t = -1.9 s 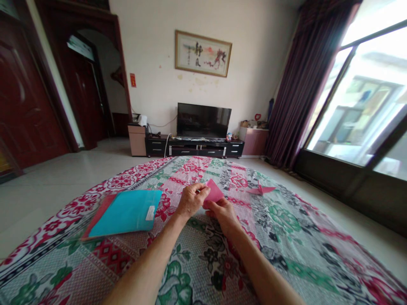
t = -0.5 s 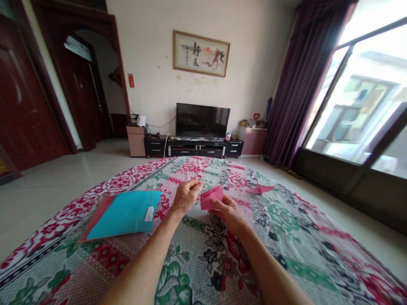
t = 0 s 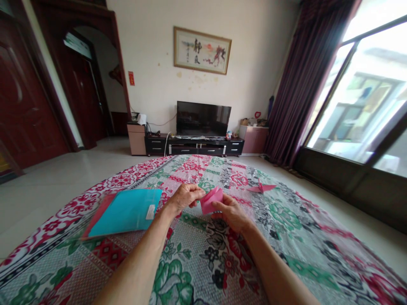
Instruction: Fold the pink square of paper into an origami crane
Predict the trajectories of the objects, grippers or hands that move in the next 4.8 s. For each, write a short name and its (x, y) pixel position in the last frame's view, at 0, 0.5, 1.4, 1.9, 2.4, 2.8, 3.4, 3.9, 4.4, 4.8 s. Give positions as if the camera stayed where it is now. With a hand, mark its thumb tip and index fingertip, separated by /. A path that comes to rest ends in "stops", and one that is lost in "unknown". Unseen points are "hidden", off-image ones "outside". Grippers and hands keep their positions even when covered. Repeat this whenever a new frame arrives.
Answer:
left hand: (206, 193)/(204, 196) (206, 194)/(204, 201) (208, 197)/(207, 202) (210, 194)/(207, 202) (208, 194)/(208, 200) (209, 195)/(210, 198) (205, 199)/(210, 199) (210, 199)/(212, 200) (210, 196)/(212, 199) (208, 195)/(211, 194)

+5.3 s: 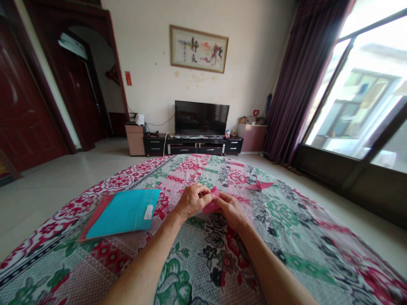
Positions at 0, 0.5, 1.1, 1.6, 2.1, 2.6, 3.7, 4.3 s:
folded pink paper: (212, 201) (212, 202) (211, 204) (218, 194) (211, 195) (210, 199) (211, 196) (210, 188)
left hand: (211, 194)/(211, 197) (211, 195)/(210, 194) (210, 192)/(211, 194) (214, 199)/(213, 197) (208, 196)/(207, 197) (210, 201)/(211, 200) (204, 200)/(210, 194) (206, 191)/(206, 187)
right hand: (213, 196)/(209, 199) (211, 199)/(210, 200) (211, 199)/(210, 203) (221, 190)/(218, 191) (218, 194)/(220, 183) (211, 198)/(209, 196) (215, 195)/(213, 195) (214, 194)/(215, 187)

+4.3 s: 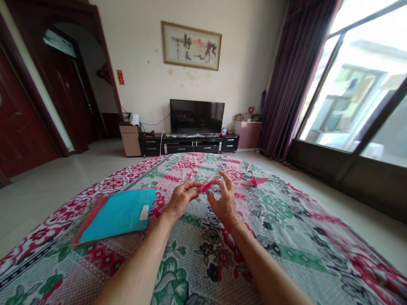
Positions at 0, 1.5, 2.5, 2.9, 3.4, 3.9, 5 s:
right hand: (210, 192)/(211, 185) (205, 193)/(204, 190) (207, 191)/(204, 191) (206, 191)/(205, 193) (208, 190)/(208, 192) (207, 190)/(205, 187) (207, 193)/(207, 189)

